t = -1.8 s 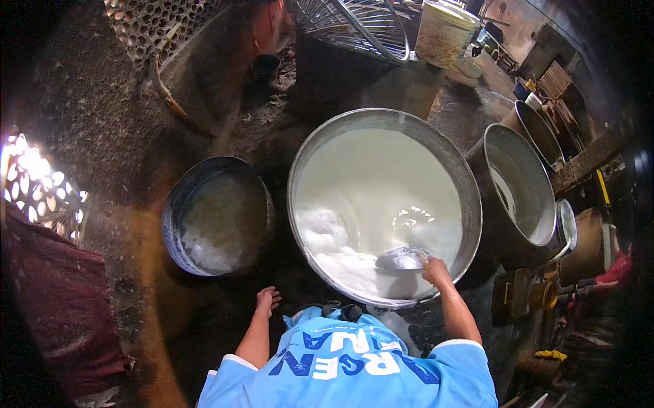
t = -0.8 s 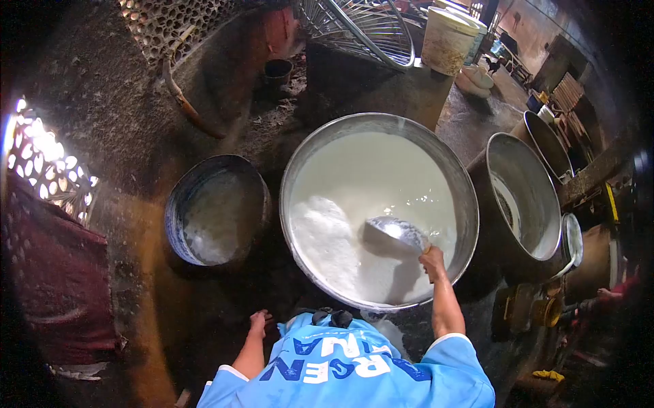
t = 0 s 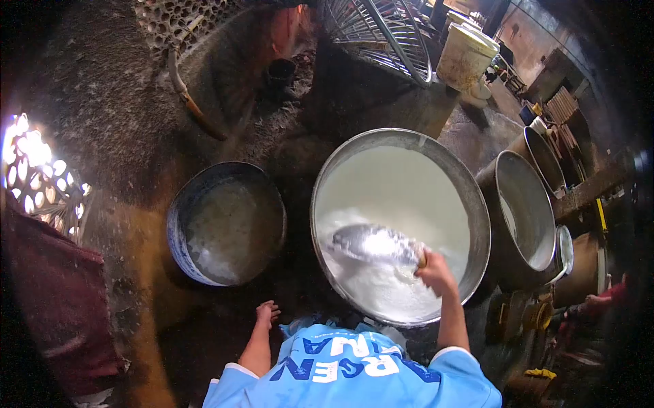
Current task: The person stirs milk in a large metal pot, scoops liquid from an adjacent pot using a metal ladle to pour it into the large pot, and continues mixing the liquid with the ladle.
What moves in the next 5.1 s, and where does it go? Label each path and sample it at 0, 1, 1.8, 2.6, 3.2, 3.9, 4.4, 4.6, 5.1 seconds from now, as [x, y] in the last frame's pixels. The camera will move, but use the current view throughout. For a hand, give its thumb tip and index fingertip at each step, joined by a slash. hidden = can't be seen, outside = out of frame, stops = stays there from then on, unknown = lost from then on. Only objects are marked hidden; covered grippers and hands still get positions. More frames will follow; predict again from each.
metal ladle with wooden handle: [377, 245] [411, 274] [463, 233] [391, 270] [366, 199] [398, 265] [445, 286] [468, 258] [423, 249]
left hand: [271, 303]/[274, 301] [280, 305]/[283, 303] [294, 327]/[297, 324] [284, 317]/[285, 312] [267, 310]/[270, 307] [270, 312]/[273, 310] [291, 316]/[293, 312] [295, 323]/[297, 319] [289, 334]/[291, 331]
right hand: [416, 272]/[417, 260] [428, 285]/[429, 282] [484, 261]/[486, 252] [414, 293]/[415, 289] [408, 224]/[407, 214] [424, 275]/[424, 274] [480, 299]/[479, 288] [497, 279]/[496, 266] [446, 271]/[446, 268]

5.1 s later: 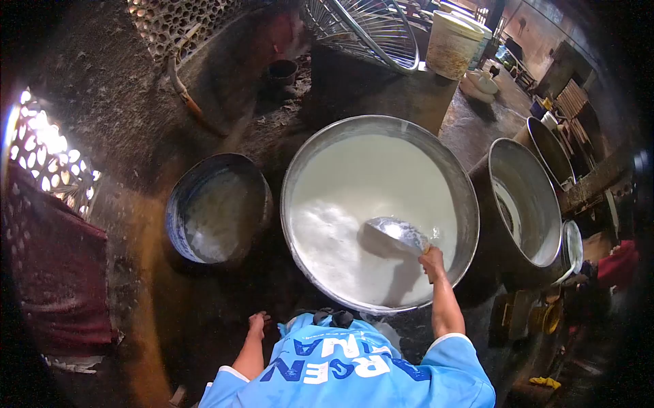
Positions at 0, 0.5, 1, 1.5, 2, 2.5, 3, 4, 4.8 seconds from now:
metal ladle with wooden handle: [398, 234] [348, 253] [321, 184] [344, 219] [388, 267] [435, 240] [398, 236] [296, 206] [217, 172]
left hand: [263, 313]/[265, 311] [255, 291]/[260, 288] [245, 286]/[249, 285] [241, 299]/[245, 298] [259, 285]/[262, 282] [268, 303]/[271, 301] [261, 309]/[265, 308] [231, 295]/[235, 294] [204, 342]/[209, 342]
right hand: [423, 258]/[423, 255] [374, 280]/[377, 275] [361, 210]/[363, 200] [373, 233]/[376, 229] [414, 282]/[416, 274] [468, 265]/[469, 251] [423, 260]/[423, 257] [335, 261]/[337, 247] [238, 188]/[244, 185]

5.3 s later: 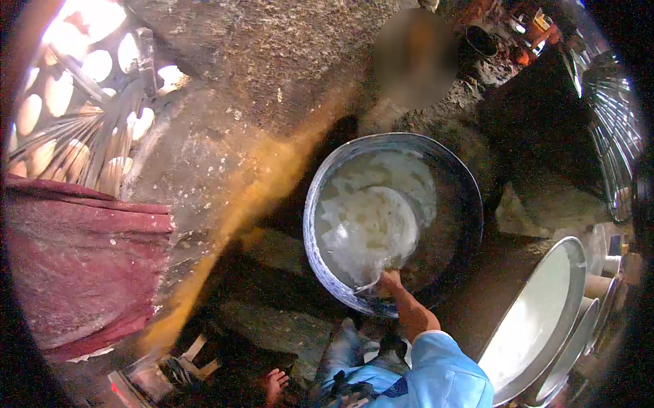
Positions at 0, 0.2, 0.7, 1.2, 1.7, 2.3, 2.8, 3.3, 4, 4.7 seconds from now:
metal ladle with wooden handle: [376, 226] [369, 228] [445, 279] [528, 343] [518, 344] [536, 326] [444, 187] [379, 225] [510, 312] [525, 346]
left hand: [278, 373]/[277, 369] [280, 372]/[280, 369] [296, 347]/[299, 342] [351, 350]/[350, 345] [365, 352]/[362, 347] [343, 353]/[341, 346] [285, 366]/[285, 361] [280, 389]/[283, 387] [320, 358]/[324, 356] [357, 357]/[355, 352]
right hand: [380, 269]/[380, 271] [374, 279]/[374, 281] [447, 346]/[450, 345] [503, 384]/[503, 385] [489, 370]/[489, 371] [498, 368]/[498, 371] [459, 235]/[468, 232] [380, 275]/[379, 277] [496, 367]/[496, 366] [496, 375]/[497, 375]

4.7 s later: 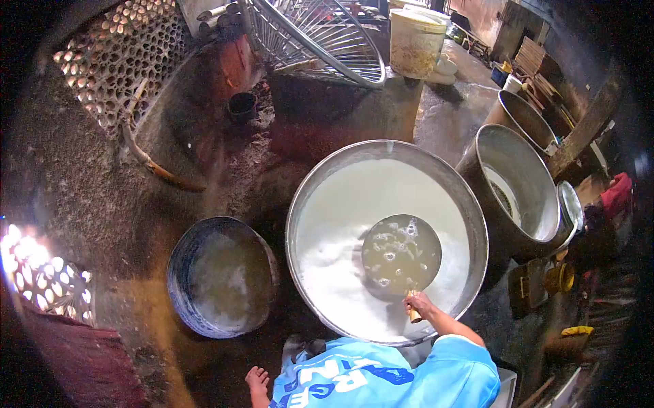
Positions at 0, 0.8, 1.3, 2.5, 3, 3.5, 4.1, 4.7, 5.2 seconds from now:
metal ladle with wooden handle: [402, 255] [301, 248] [219, 240] [243, 273] [371, 255] [393, 255] [445, 240] [333, 220] [337, 252]
left hand: [252, 368]/[255, 367] [241, 378]/[243, 376] [230, 400]/[233, 398] [253, 394]/[256, 391] [264, 381]/[266, 378] [259, 370]/[261, 368] [265, 345]/[267, 343] [257, 351]/[259, 347] [266, 383]/[269, 382]
right hand: [404, 301]/[407, 300] [301, 306]/[304, 306] [247, 253]/[251, 248] [287, 308]/[288, 305] [399, 296]/[402, 298] [395, 300]/[396, 299] [462, 278]/[463, 278] [376, 234]/[373, 215] [368, 259]/[365, 252]

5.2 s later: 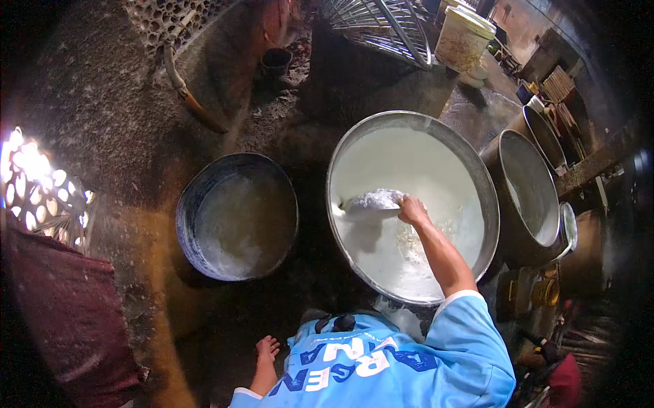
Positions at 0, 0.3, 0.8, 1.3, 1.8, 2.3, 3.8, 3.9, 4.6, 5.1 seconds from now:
metal ladle with wooden handle: [376, 201] [405, 229] [453, 260] [480, 205] [433, 230] [389, 241] [446, 260] [453, 261] [455, 219] [404, 244]
left hand: [268, 336]/[270, 336] [276, 305]/[277, 303] [318, 302]/[319, 297] [321, 325]/[322, 322] [318, 318]/[319, 313] [298, 292]/[300, 290] [317, 298]/[319, 293] [318, 302]/[320, 298] [318, 323]/[319, 318] [310, 302]/[312, 298]
right hand: [405, 212]/[402, 205] [428, 238]/[424, 233] [484, 267]/[482, 259] [498, 228]/[500, 221] [457, 252]/[457, 247] [420, 270]/[421, 262] [473, 270]/[470, 261] [482, 270]/[480, 260] [479, 239]/[478, 234] [431, 268]/[431, 261]

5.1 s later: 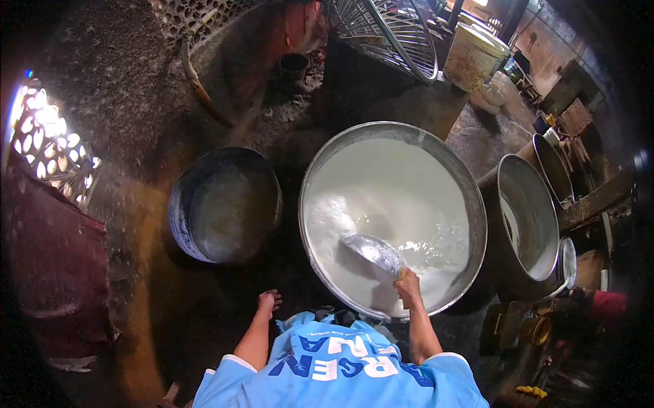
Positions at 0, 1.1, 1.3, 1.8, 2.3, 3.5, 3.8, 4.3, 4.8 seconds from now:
metal ladle with wooden handle: [374, 253] [356, 219] [375, 243] [423, 278] [451, 228] [355, 214] [348, 189] [379, 248] [426, 277]
left hand: [273, 295]/[277, 291] [254, 301]/[257, 301] [260, 294]/[262, 293] [282, 295]/[285, 292] [280, 312]/[285, 309] [259, 285]/[262, 284] [255, 293]/[257, 292] [261, 293]/[265, 291] [282, 298]/[285, 295]
right hand: [398, 282]/[400, 275] [384, 233]/[387, 232] [398, 259]/[401, 255] [455, 293]/[457, 282] [471, 256]/[474, 247] [392, 250]/[394, 237] [380, 208]/[382, 200] [402, 264]/[404, 259] [459, 295]/[458, 284]

